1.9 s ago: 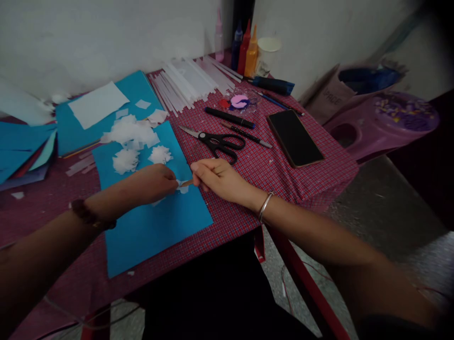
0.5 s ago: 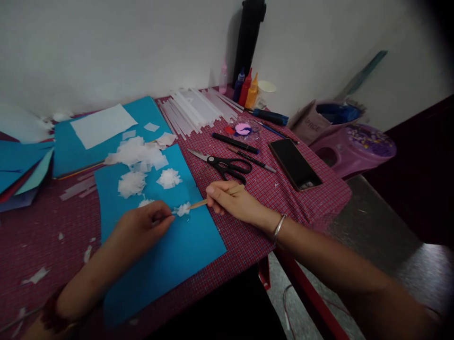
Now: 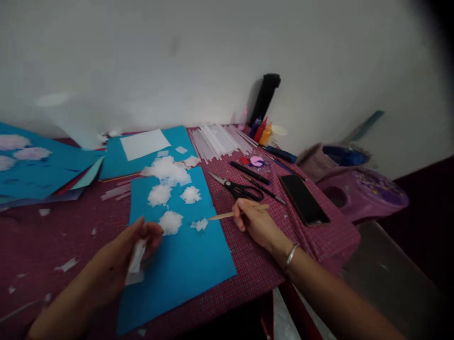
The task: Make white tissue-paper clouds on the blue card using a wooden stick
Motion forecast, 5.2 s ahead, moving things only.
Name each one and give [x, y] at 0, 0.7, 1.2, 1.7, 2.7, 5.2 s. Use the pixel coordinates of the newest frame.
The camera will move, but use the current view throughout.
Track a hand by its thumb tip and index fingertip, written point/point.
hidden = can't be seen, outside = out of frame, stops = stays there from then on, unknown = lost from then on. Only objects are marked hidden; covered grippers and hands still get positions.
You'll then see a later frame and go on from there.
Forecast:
flat wooden stick: [236, 213] [168, 243] [162, 237] [168, 230] [151, 228] hidden
bunch of white tissue pieces: [136, 262] [140, 253] [132, 265] [147, 251] [136, 261] hidden
left hand: [154, 221]/[162, 235] [125, 222]/[154, 221] [141, 257]/[142, 241] [157, 257]/[151, 229] [146, 252]/[145, 225] unknown
right hand: [239, 199]/[237, 217] [150, 258]/[157, 248] [152, 248]/[154, 243] [149, 248]/[161, 235] [132, 246]/[148, 235] [197, 226]/[193, 232]

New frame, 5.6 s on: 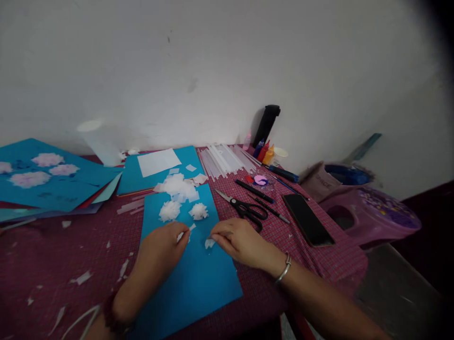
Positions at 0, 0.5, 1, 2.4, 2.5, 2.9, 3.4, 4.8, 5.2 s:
flat wooden stick: hidden hidden [208, 211] [205, 215] [206, 215] [216, 208] [215, 215] stops
small white tissue square: [190, 230] [199, 238] [199, 237] [201, 244] [202, 243] hidden hidden hidden hidden
small white tissue square: [149, 268] [149, 268] [149, 268] [149, 268] [149, 268] [149, 268] [149, 268] [198, 243] [199, 243]
left hand: [186, 232]/[187, 235] [202, 251]/[205, 254] [200, 248]/[201, 247] [195, 248]/[197, 252] [195, 247]/[198, 251] [196, 244]/[199, 249] [140, 250]/[137, 252] [191, 254]/[191, 261] [196, 253]/[198, 256]
right hand: [210, 238]/[207, 241] [216, 228]/[212, 236] [205, 209]/[204, 219] [201, 217]/[200, 223] [201, 215]/[201, 223] [212, 201]/[210, 212] [211, 209]/[209, 219] [208, 222]/[205, 226] [209, 219]/[207, 229]

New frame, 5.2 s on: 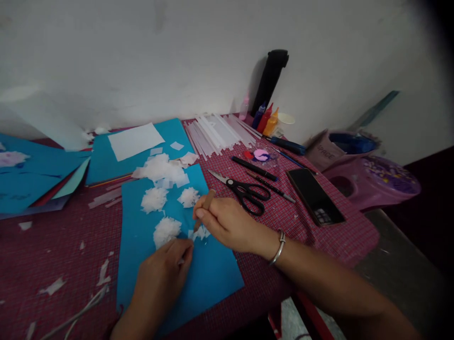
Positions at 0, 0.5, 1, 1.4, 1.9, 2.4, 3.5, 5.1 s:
flat wooden stick: [204, 210] [196, 218] [214, 205] [226, 213] [226, 213] [193, 239] [238, 229] [206, 241]
left hand: [188, 247]/[191, 248] [189, 247]/[193, 246] [189, 240]/[192, 241] [190, 235]/[191, 237] [184, 225]/[197, 238] [168, 230]/[197, 232] [192, 251]/[186, 260] [162, 215]/[193, 222]
right hand: [197, 212]/[197, 223] [189, 222]/[189, 224] [207, 206]/[205, 215] [223, 208]/[220, 215] [229, 202]/[225, 211] [181, 267]/[187, 259] [238, 221]/[225, 232] [197, 252]/[195, 250]

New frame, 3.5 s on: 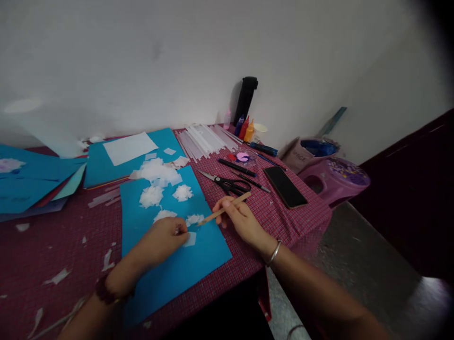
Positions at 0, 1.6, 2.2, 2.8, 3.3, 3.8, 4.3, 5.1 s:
flat wooden stick: [225, 208] [201, 218] [197, 214] [226, 201] [216, 206] [213, 206] [217, 205] [218, 205]
small white tissue square: hidden hidden [187, 213] [165, 210] [177, 236] stops
left hand: [188, 233]/[184, 241] [165, 199]/[189, 208] [185, 210]/[192, 210] [170, 209]/[156, 215] [178, 235]/[179, 238] [178, 233]/[188, 230] [181, 231]/[188, 223] [177, 234]/[186, 230]
right hand: [224, 200]/[215, 213] [194, 226]/[192, 226] [187, 220]/[191, 227] [225, 188]/[215, 206] [209, 200]/[208, 212] [206, 203]/[204, 210] [210, 199]/[208, 211] [211, 199]/[209, 210]

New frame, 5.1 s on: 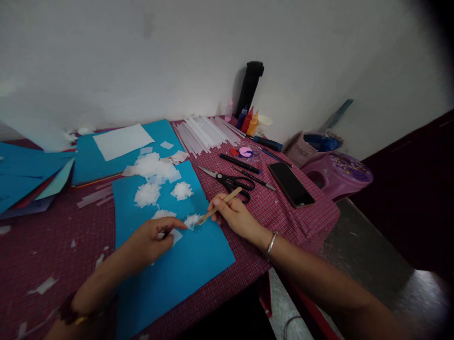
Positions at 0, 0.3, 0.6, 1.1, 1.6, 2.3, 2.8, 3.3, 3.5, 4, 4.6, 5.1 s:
flat wooden stick: [220, 206] [216, 208] [216, 207] [223, 204] [218, 205] [226, 206] [235, 212] [223, 215] [222, 219] [222, 204] [219, 223] [223, 224]
small white tissue square: [176, 236] [177, 237] [177, 236] [177, 236] [177, 237] [199, 220] [200, 220] [197, 219] hidden hidden hidden hidden
small white tissue square: [151, 246] [151, 246] [151, 246] [151, 246] [151, 246] [151, 246] [151, 246] [151, 246] [151, 246] [151, 246] [163, 237] [176, 230]
left hand: [175, 238]/[185, 231] [176, 235]/[186, 226] [175, 236]/[185, 226] [177, 236]/[187, 226] [178, 237]/[185, 223] [196, 220]/[191, 225] [194, 220]/[193, 224] [199, 217]/[194, 217] [171, 210]/[167, 206] [156, 259]/[151, 258] [159, 236]/[154, 244] [172, 235]/[169, 235]
right hand: [213, 199]/[210, 211] [210, 201]/[208, 213] [211, 200]/[208, 212] [219, 194]/[215, 207] [212, 199]/[211, 209] [221, 198]/[218, 208] [225, 209]/[222, 221] [212, 215]/[211, 224] [210, 218]/[210, 228] [219, 194]/[217, 205] [208, 225]/[203, 232] [213, 224]/[211, 233]

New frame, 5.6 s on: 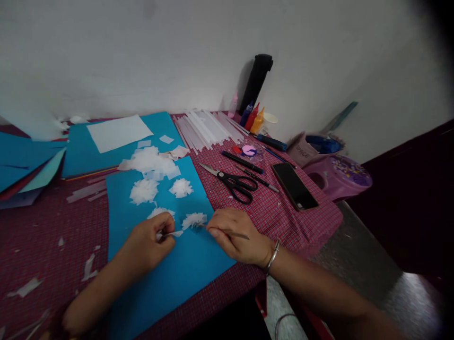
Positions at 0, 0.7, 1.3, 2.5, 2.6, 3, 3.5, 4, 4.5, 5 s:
flat wooden stick: [226, 231] [225, 216] [232, 211] [222, 208] [227, 209] [234, 217] [222, 225] [213, 233] [231, 210] [226, 215]
small white tissue square: [176, 233] [185, 234] [187, 227] hidden hidden hidden hidden hidden hidden hidden
small white tissue square: hidden hidden hidden [182, 263] [189, 254] [191, 225] [195, 220] hidden hidden hidden
left hand: [170, 236]/[168, 237] [181, 233]/[180, 241] [185, 225]/[181, 237] [179, 255]/[171, 262] [182, 248]/[181, 256] [183, 226]/[179, 232] [189, 223]/[184, 230] [181, 220]/[173, 227] [189, 232]/[195, 230] [189, 222]/[189, 225]
right hand: [211, 231]/[208, 237] [216, 214]/[214, 223] [225, 208]/[220, 219] [219, 210]/[207, 209] [223, 207]/[207, 209] [227, 213]/[218, 222] [213, 227]/[206, 232] [202, 233]/[200, 238] [228, 202]/[222, 213] [218, 211]/[213, 221]

